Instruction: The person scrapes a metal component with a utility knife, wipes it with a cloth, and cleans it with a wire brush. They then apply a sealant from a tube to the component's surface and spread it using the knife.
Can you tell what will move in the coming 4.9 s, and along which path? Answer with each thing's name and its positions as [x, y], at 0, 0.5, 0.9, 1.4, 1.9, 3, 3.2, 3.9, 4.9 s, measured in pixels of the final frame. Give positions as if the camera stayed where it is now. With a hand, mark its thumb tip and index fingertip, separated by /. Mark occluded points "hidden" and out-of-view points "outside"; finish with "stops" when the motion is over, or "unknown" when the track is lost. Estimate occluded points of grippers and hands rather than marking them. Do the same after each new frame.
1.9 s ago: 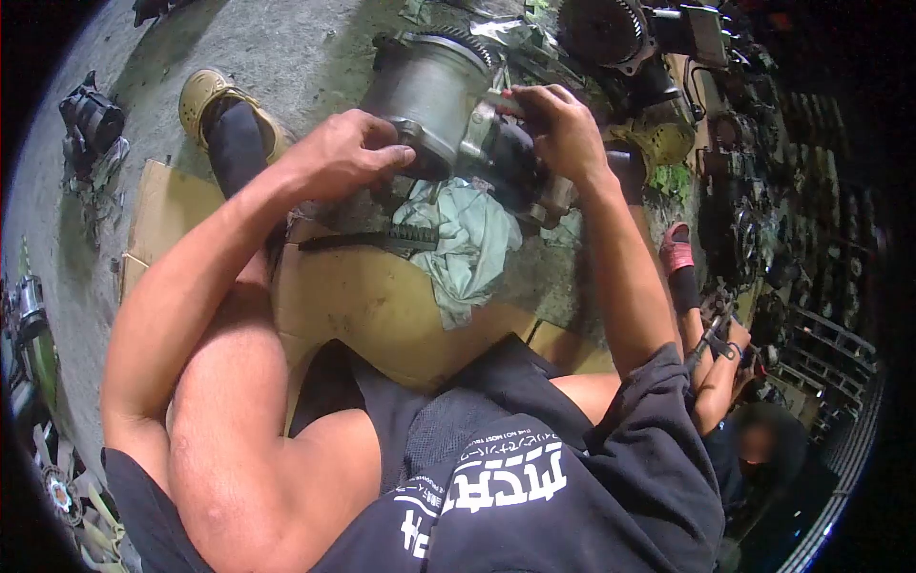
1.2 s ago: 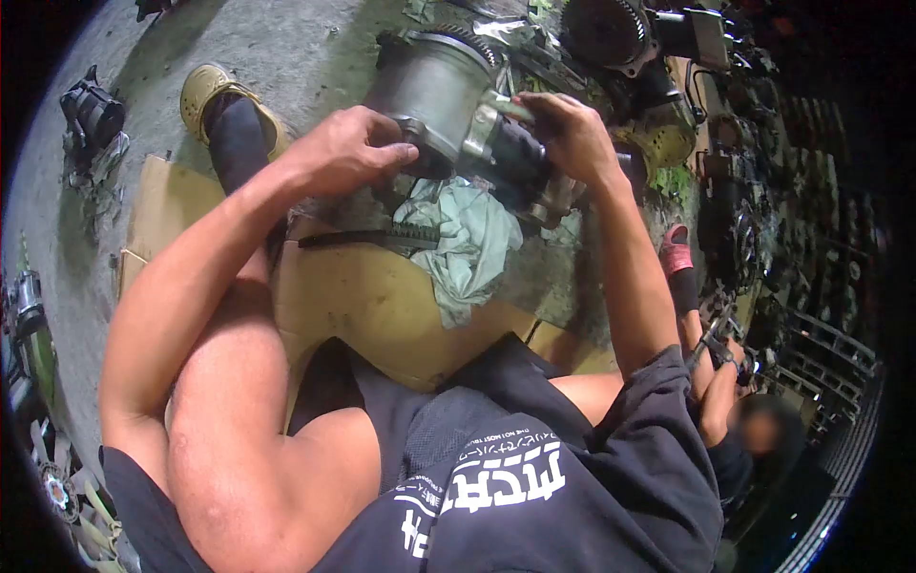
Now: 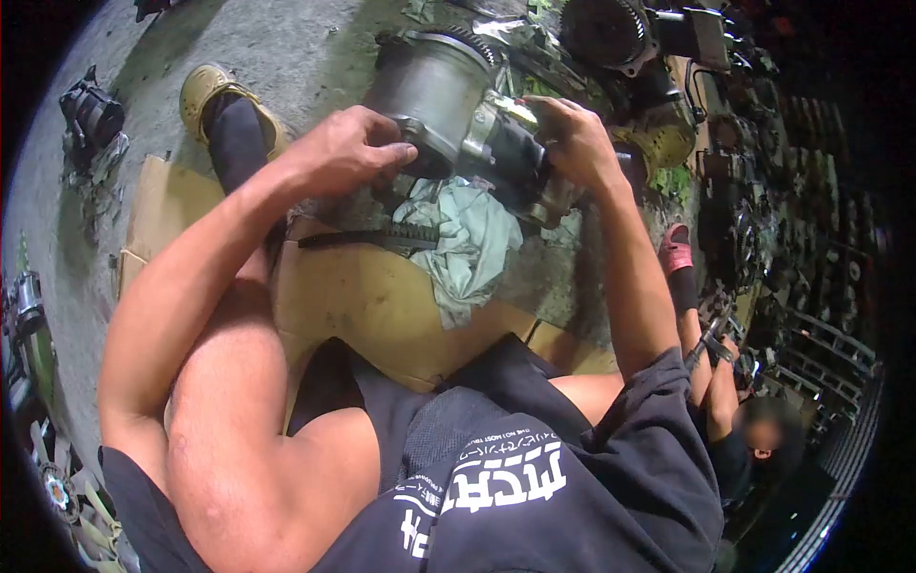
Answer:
utility knife with red slider: [517, 112] [507, 129] [506, 134] [512, 128] [507, 131] [510, 124] [516, 117] [515, 108] [512, 122]
right hand: [543, 137]/[522, 100] [510, 161]/[523, 121] [511, 164]/[522, 124] [510, 162]/[520, 121] [506, 163]/[519, 128] [520, 148]/[524, 106] [529, 149]/[522, 108] [532, 139]/[516, 101] [536, 136]/[513, 98]

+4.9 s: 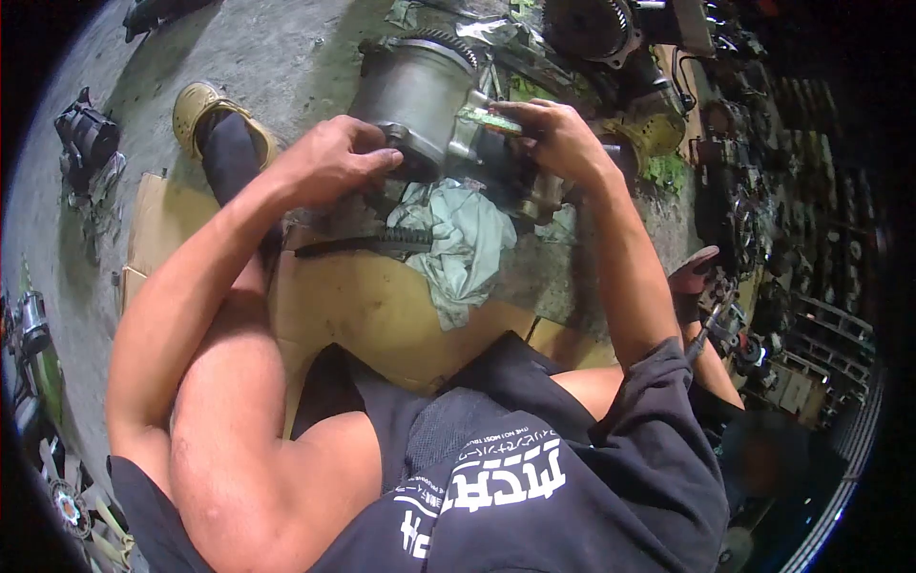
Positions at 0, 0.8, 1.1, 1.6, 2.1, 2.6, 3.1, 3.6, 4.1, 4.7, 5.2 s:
utility knife with red slider: [497, 120] [498, 110] [496, 123] [496, 118] [500, 111] [500, 104] [491, 104] [483, 110] [484, 110] [481, 114] [487, 101]
right hand: [521, 133]/[495, 97] [522, 134]/[496, 97] [519, 143]/[493, 104] [516, 139]/[491, 102] [512, 139]/[501, 103] [488, 97]/[511, 94] [478, 101]/[511, 94] [471, 105]/[502, 99] [474, 102]/[504, 96] [471, 115]/[497, 107] [473, 108]/[501, 97]

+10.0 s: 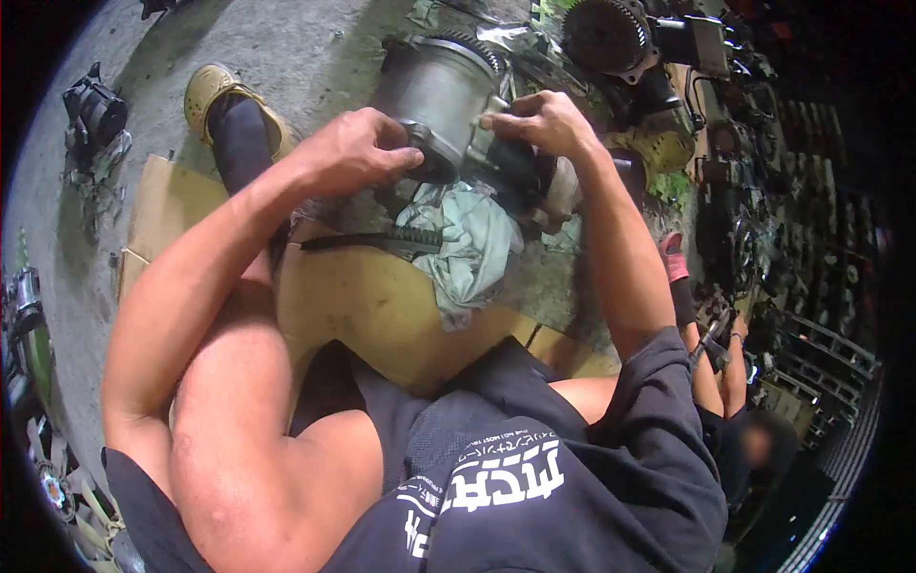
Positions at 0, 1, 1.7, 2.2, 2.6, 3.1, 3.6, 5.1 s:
utility knife with red slider: [498, 123] [505, 105] [497, 116] [504, 103] [500, 100] [500, 104] [497, 118] [502, 97]

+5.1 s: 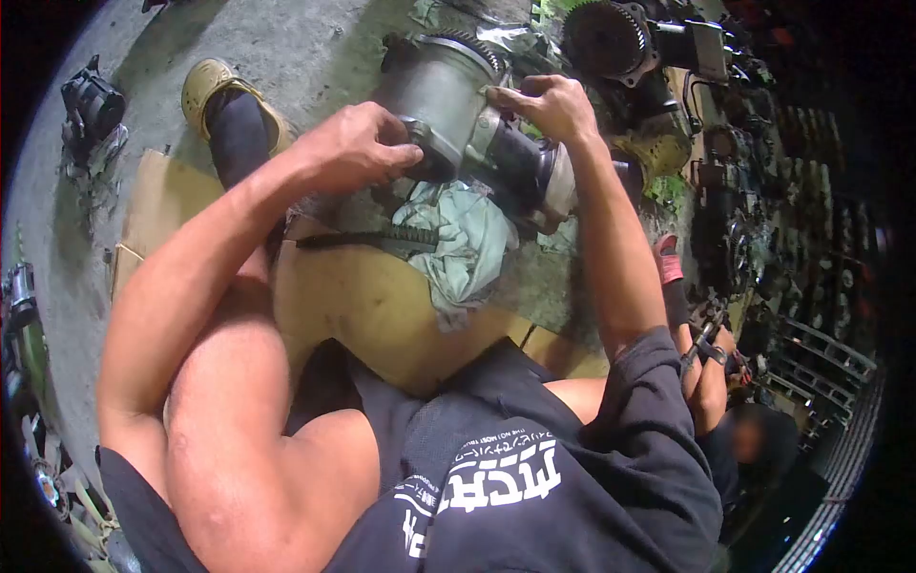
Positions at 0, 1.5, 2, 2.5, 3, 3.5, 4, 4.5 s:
utility knife with red slider: [502, 97] [494, 104] [497, 98] [513, 101] [494, 117] [504, 105] [482, 126] [503, 103]
right hand: [490, 97]/[517, 103] [487, 99]/[513, 104] [486, 97]/[515, 103] [495, 98]/[519, 106] [486, 115]/[509, 120] [490, 110]/[515, 109] [478, 115]/[502, 118] [483, 112]/[510, 109]

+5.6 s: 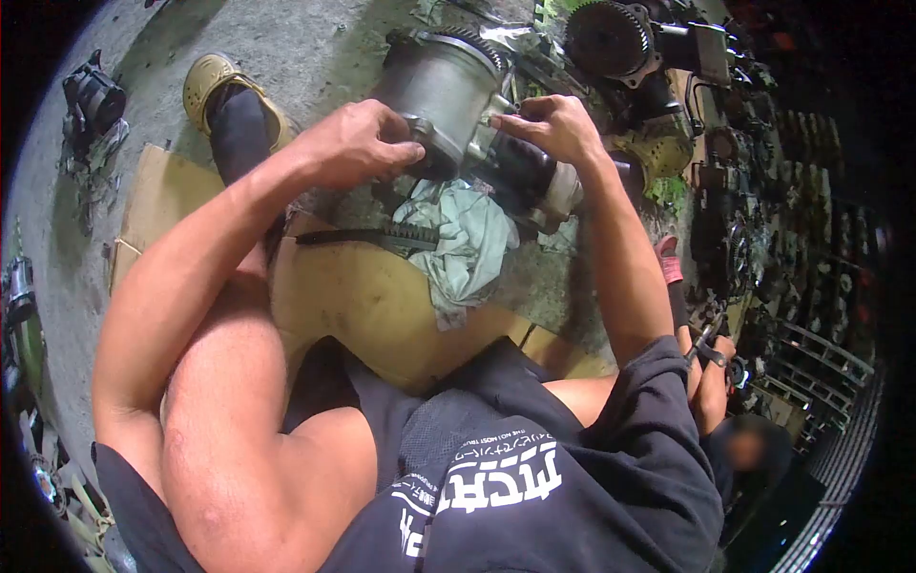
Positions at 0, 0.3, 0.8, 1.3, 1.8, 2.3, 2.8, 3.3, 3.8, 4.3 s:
right hand: [494, 124]/[522, 120] [492, 132]/[518, 124] [501, 115]/[526, 115] [501, 112]/[522, 116] [502, 103]/[527, 106] [497, 106]/[522, 103] [497, 109]/[521, 111] [491, 121]/[514, 121] [494, 119]/[519, 115] [492, 111]/[512, 113]

